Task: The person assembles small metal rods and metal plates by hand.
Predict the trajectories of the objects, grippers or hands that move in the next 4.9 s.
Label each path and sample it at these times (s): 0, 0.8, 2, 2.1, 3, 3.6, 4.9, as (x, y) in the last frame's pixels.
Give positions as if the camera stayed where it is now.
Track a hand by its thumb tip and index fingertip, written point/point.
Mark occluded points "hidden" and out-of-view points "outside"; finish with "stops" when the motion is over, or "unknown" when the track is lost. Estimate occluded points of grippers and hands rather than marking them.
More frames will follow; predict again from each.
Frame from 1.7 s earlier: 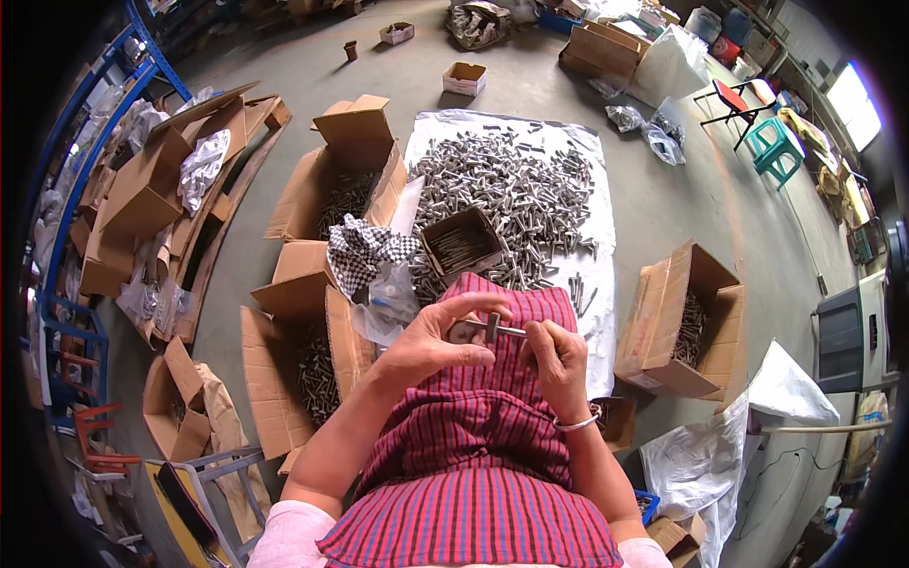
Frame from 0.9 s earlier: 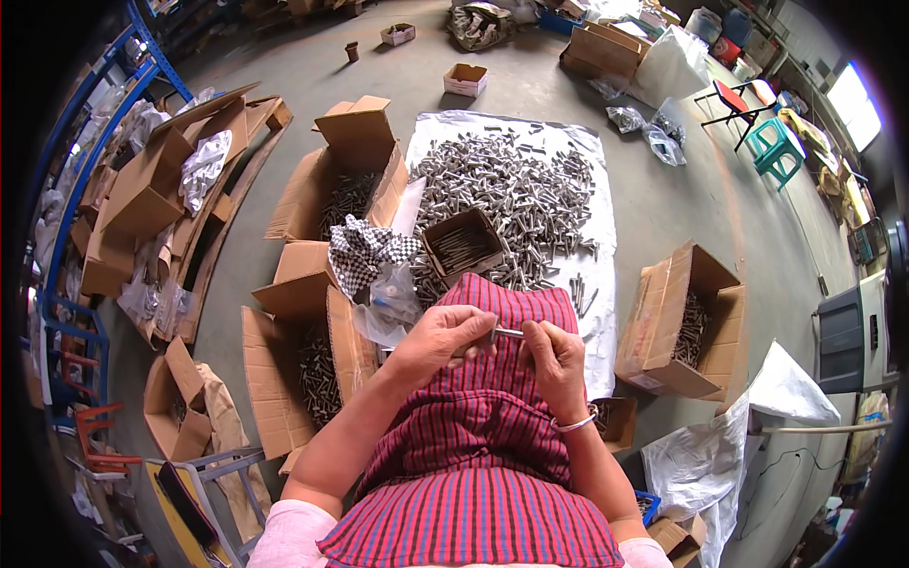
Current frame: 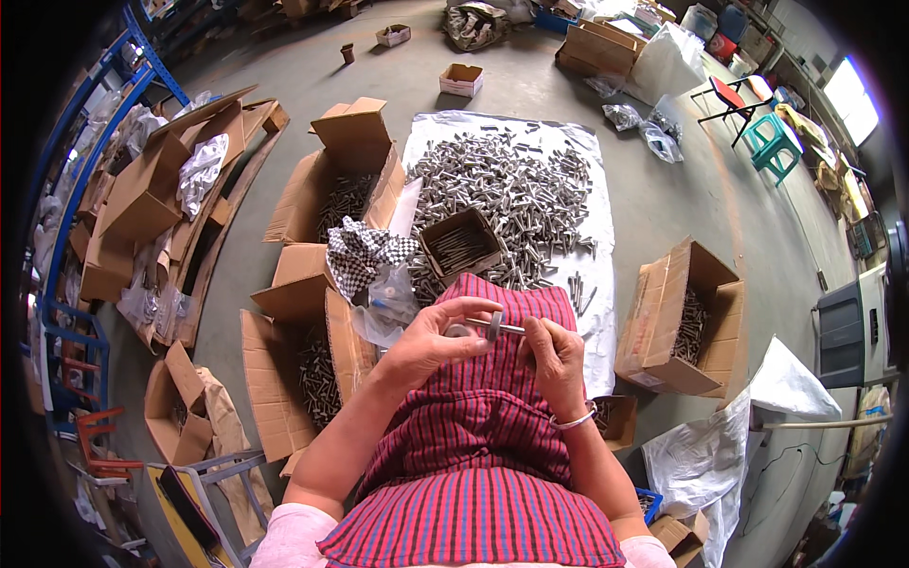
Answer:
round metal ring gauge: (494, 327) (500, 326) (509, 306) (523, 289) (504, 302) (486, 312) (488, 303)
threaded metal rod: (506, 328) (510, 326) (521, 308) (534, 294) (520, 305) (506, 318) (510, 308)
spare metal ring gauge: (459, 334) (468, 332) (472, 347) (481, 371) hidden hidden hidden
left hand: (488, 328)/(497, 310) (494, 339)/(504, 307) (501, 354)/(516, 319) (511, 388)/(528, 325) (495, 342)/(495, 314) (489, 336)/(488, 300) (487, 322)/(486, 286)
right hand: (528, 321)/(528, 355) (534, 318)/(530, 353) (548, 301)/(537, 339) (568, 293)/(551, 328) (553, 300)/(546, 340) (537, 309)/(529, 347) (544, 299)/(534, 337)

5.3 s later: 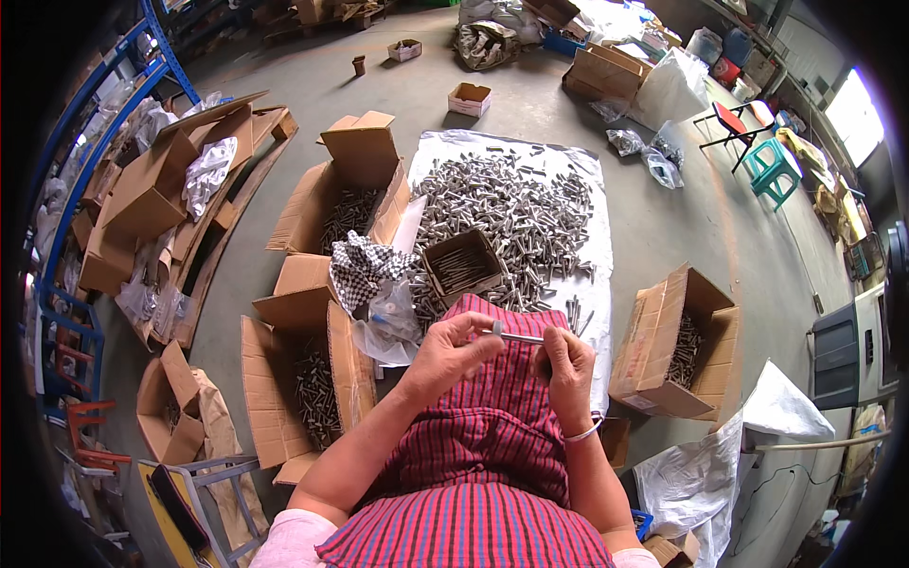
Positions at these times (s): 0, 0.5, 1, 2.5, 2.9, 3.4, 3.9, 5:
round metal ring gauge: (497, 334) (498, 335) (502, 332) (495, 341) (492, 347) (495, 348) (496, 353) (485, 352)
threaded metal rod: hidden hidden hidden hidden hidden hidden (561, 380) (545, 387)
left hand: (500, 351)/(496, 307) (489, 341)/(497, 344) (496, 344)/(500, 341) (501, 360)/(499, 333) (501, 367)/(495, 341) (505, 368)/(498, 342) (508, 373)/(499, 346) (496, 371)/(486, 350)

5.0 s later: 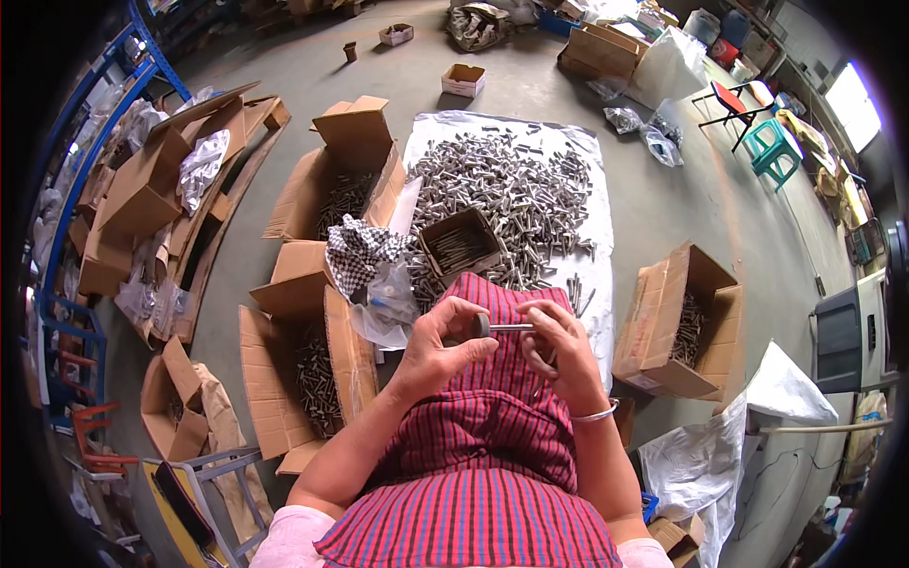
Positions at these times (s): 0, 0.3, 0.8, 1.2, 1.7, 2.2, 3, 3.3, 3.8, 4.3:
round metal ring gauge: (483, 325) (480, 328) (473, 338) (491, 307) (546, 234) (523, 245) (420, 353) (427, 361) (430, 336) (649, 357)
threaded metal rod: (517, 328) (516, 331) (509, 341) (616, 297) (618, 267) (613, 268) hidden hidden hidden hidden
threaded metal rod: (548, 364) (555, 364) (535, 393) (632, 354) (610, 304) (605, 316) (473, 350) (480, 357) (486, 343) (693, 353)
left hand: (495, 346)/(484, 324) (493, 347)/(483, 325) (484, 353)/(478, 328) (500, 320)/(495, 303) (554, 240)/(546, 232) (531, 253)/(528, 245) (420, 372)/(428, 335) (427, 384)/(439, 344) (437, 360)/(443, 325) (653, 374)/(659, 344)
right hand: (536, 322)/(528, 309) (540, 329)/(530, 316) (536, 337)/(528, 329) (636, 300)/(626, 294) (608, 278)/(609, 277) (616, 305)/(616, 298) (531, 336)/(512, 329) (538, 347)/(522, 338) (514, 352)/(517, 337) (714, 355)/(707, 350)

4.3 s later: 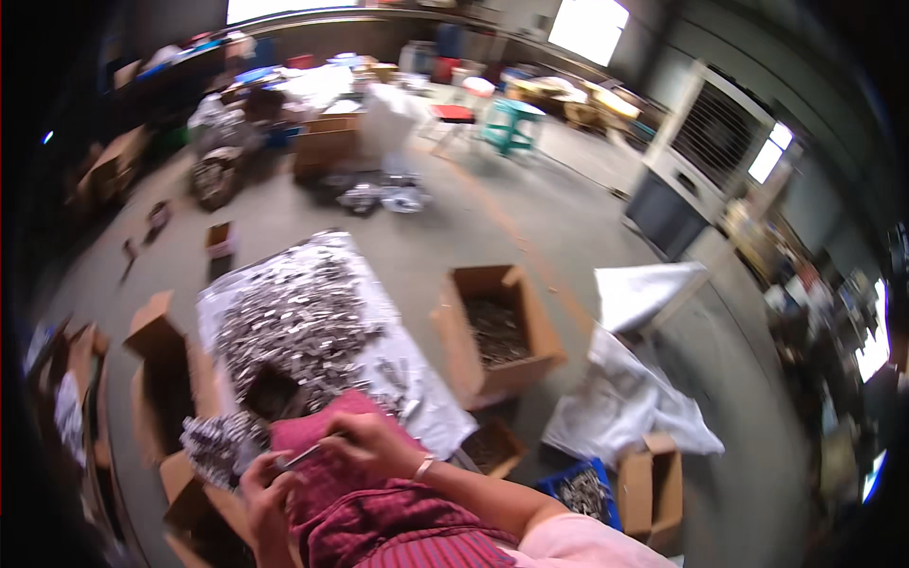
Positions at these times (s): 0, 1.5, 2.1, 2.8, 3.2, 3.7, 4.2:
round metal ring gauge: (281, 467) (233, 476) (221, 489) (221, 489) (221, 485) (226, 484) (215, 481)
threaded metal rod: (307, 453) (256, 476) (249, 484) (238, 486) (239, 483) (243, 483) (236, 478)
left hand: (292, 476)/(289, 455) (228, 488)/(232, 468) (213, 489)/(219, 470) (217, 497)/(223, 476) (217, 497)/(222, 472) (223, 496)/(227, 474) (207, 485)/(217, 471)
right hand: (329, 445)/(334, 440) (266, 463)/(286, 492) (254, 473)/(276, 495) (242, 471)/(264, 497) (241, 470)/(263, 495) (246, 468)/(267, 494) (238, 464)/(260, 490)

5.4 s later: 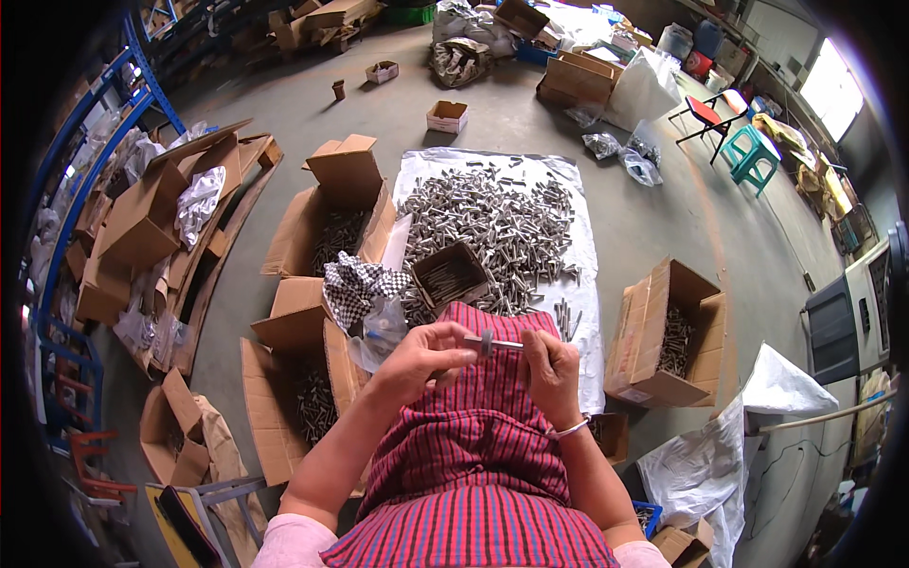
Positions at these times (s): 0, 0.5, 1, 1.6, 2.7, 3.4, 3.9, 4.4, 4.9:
left hand: (473, 344)/(484, 340) (478, 358)/(487, 336) (476, 352)/(489, 333) (480, 361)/(492, 345) (478, 352)/(487, 345) (475, 369)/(488, 344) (480, 362)/(487, 342) (482, 376)/(490, 334) (488, 371)/(494, 335)
right hand: (529, 329)/(531, 365) (516, 333)/(525, 365) stops

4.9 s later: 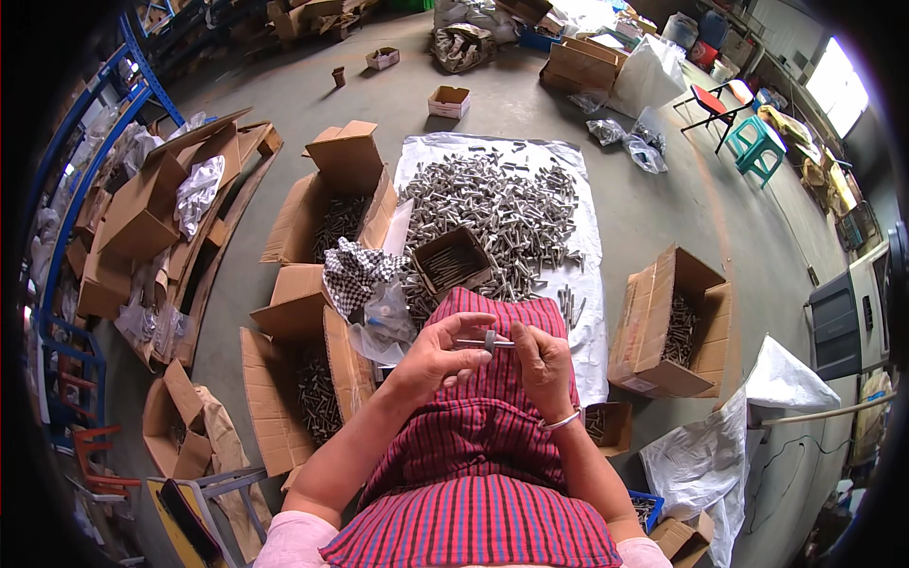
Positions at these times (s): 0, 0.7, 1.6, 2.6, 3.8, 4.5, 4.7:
round metal ring gauge: (490, 341) (488, 337) (471, 345) (483, 340) (364, 332) (366, 324) (377, 323)
threaded metal rod: (497, 344) (495, 338) (481, 344) (497, 338) (379, 330) (383, 323) (398, 322)
spare metal ring gauge: hidden hidden (435, 351) (447, 349) (344, 341) (342, 333) (351, 333)
left hand: (486, 359)/(493, 321) (490, 352)/(489, 326) (475, 361)/(473, 331) (487, 359)/(485, 330) (365, 343)/(366, 321) (366, 337)/(369, 312) (377, 335)/(379, 309)
right hand: (516, 325)/(523, 357) (529, 321)/(518, 345) (494, 323)/(489, 320) (506, 326)/(501, 319) (388, 313)/(387, 314) (389, 312)/(393, 304) (404, 313)/(407, 303)

